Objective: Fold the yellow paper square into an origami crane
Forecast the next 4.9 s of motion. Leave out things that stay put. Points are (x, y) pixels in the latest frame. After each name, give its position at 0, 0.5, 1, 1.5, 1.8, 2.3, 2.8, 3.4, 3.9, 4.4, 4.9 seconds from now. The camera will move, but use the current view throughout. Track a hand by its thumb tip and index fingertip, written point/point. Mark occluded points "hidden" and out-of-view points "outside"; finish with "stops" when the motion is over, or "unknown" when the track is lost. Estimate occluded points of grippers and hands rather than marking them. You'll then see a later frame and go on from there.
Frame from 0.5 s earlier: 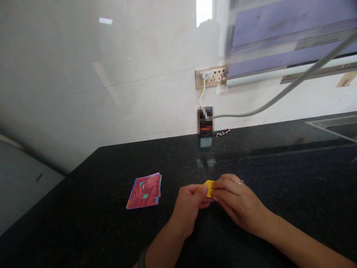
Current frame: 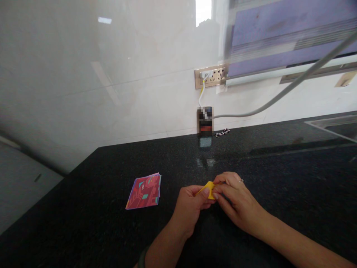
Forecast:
left hand: (211, 187)/(216, 191) (212, 189)/(217, 194) (211, 187)/(213, 187) (216, 195)/(216, 199) (214, 193)/(215, 197) (213, 195)/(208, 182) (207, 188)/(202, 181) (206, 184)/(208, 193) (205, 184)/(211, 188) (205, 183)/(210, 192) (206, 184)/(213, 192)
right hand: (219, 194)/(215, 197) (218, 194)/(216, 198) (215, 189)/(215, 178) (215, 189)/(216, 179) (214, 194)/(214, 182) (217, 186)/(216, 177) (213, 194)/(215, 194) (213, 192)/(215, 196) (213, 191)/(217, 195) (215, 200)/(209, 197) (217, 199)/(212, 202)

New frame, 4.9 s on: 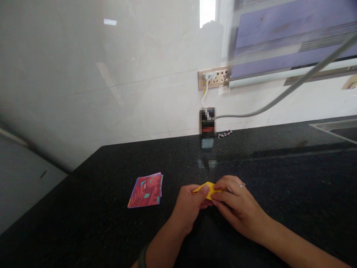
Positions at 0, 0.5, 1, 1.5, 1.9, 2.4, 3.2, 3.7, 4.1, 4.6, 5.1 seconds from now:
left hand: (209, 184)/(215, 192) (211, 186)/(217, 194) (213, 188)/(217, 195) (209, 185)/(214, 192) (209, 185)/(214, 193) (215, 190)/(219, 199) (217, 195)/(216, 192) (219, 195)/(216, 196) (218, 196)/(218, 201) (217, 194)/(215, 197) (215, 192)/(205, 177)
right hand: (219, 200)/(214, 202) (220, 199)/(213, 200) (221, 198)/(216, 201) (219, 193)/(217, 194) (221, 197)/(216, 199) (222, 198)/(220, 204) (222, 186)/(220, 177) (218, 193)/(217, 180) (219, 195)/(218, 182) (220, 192)/(216, 180) (223, 188)/(217, 191)

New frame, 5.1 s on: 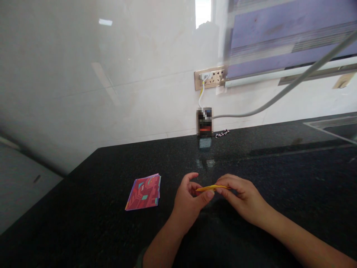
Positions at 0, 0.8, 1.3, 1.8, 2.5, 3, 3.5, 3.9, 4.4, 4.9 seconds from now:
yellow folded origami paper: (213, 188) (214, 196) (216, 200) (215, 200) (215, 197) (216, 196) (215, 198) (217, 201) (215, 200) (211, 188)
left hand: (212, 192)/(202, 177) (214, 195)/(214, 196) (215, 197)/(216, 197) (214, 195)/(219, 194) (213, 193)/(215, 196) (213, 196)/(213, 194) (213, 196)/(214, 198) (215, 197)/(216, 200) (209, 192)/(212, 198) (209, 188)/(212, 193)
right hand: (220, 188)/(214, 191) (216, 193)/(215, 193) (220, 197)/(218, 202) (221, 195)/(220, 202) (219, 196)/(214, 193) (217, 195)/(215, 198) (216, 194)/(216, 199) (217, 195)/(218, 201) (217, 191)/(218, 200) (218, 187)/(217, 186)

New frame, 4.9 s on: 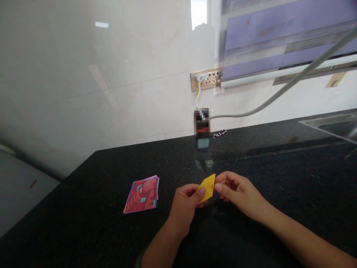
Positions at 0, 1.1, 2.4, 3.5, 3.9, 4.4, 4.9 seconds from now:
yellow folded origami paper: (208, 188) (208, 196) (209, 202) (209, 188) stops
left hand: (206, 188)/(209, 193) (209, 195)/(207, 189) (215, 198)/(213, 194) (214, 197)/(215, 200) (215, 196)/(216, 199) (219, 200)/(217, 198) (217, 198)/(218, 203)
right hand: (214, 187)/(214, 185) (215, 201)/(207, 200) (214, 199)/(216, 206) (210, 193)/(213, 198) (211, 191)/(212, 200) (213, 189)/(218, 198) (214, 188)/(219, 198)

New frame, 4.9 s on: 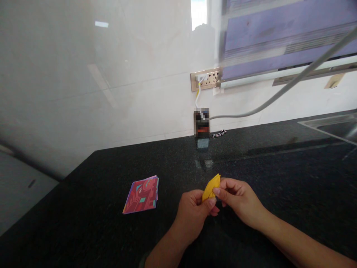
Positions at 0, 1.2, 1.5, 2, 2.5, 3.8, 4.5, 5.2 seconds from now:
yellow folded origami paper: (211, 188) (214, 200) (218, 206) (209, 191) (209, 191) (206, 188) (205, 188) (207, 191)
left hand: (217, 199)/(218, 204) (214, 197)/(217, 203) (219, 203)/(224, 208) (207, 190)/(210, 193) (211, 193)/(215, 192) (212, 195)/(208, 180) (211, 196)/(215, 188) (211, 199)/(215, 189)
right hand: (214, 189)/(219, 198) (213, 191)/(214, 195) (214, 192)/(222, 201) (211, 189)/(212, 191) (213, 190)/(214, 193) (215, 196)/(209, 192) (215, 196)/(209, 195) (217, 195)/(212, 196)

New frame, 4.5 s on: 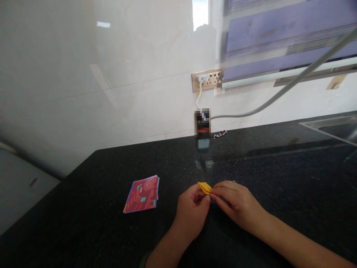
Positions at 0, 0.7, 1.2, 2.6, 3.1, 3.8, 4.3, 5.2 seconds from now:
left hand: (211, 196)/(215, 189) (211, 200)/(216, 190) (209, 195)/(207, 186) (204, 189)/(208, 191) (208, 192)/(213, 191) (211, 193)/(214, 190) (212, 196)/(213, 186) (207, 190)/(210, 199)
right hand: (215, 197)/(209, 196) (217, 195)/(213, 197) (217, 193)/(217, 199) (215, 201)/(213, 197) (217, 197)/(211, 198) (215, 193)/(211, 195) (212, 194)/(211, 198) (212, 192)/(212, 198)

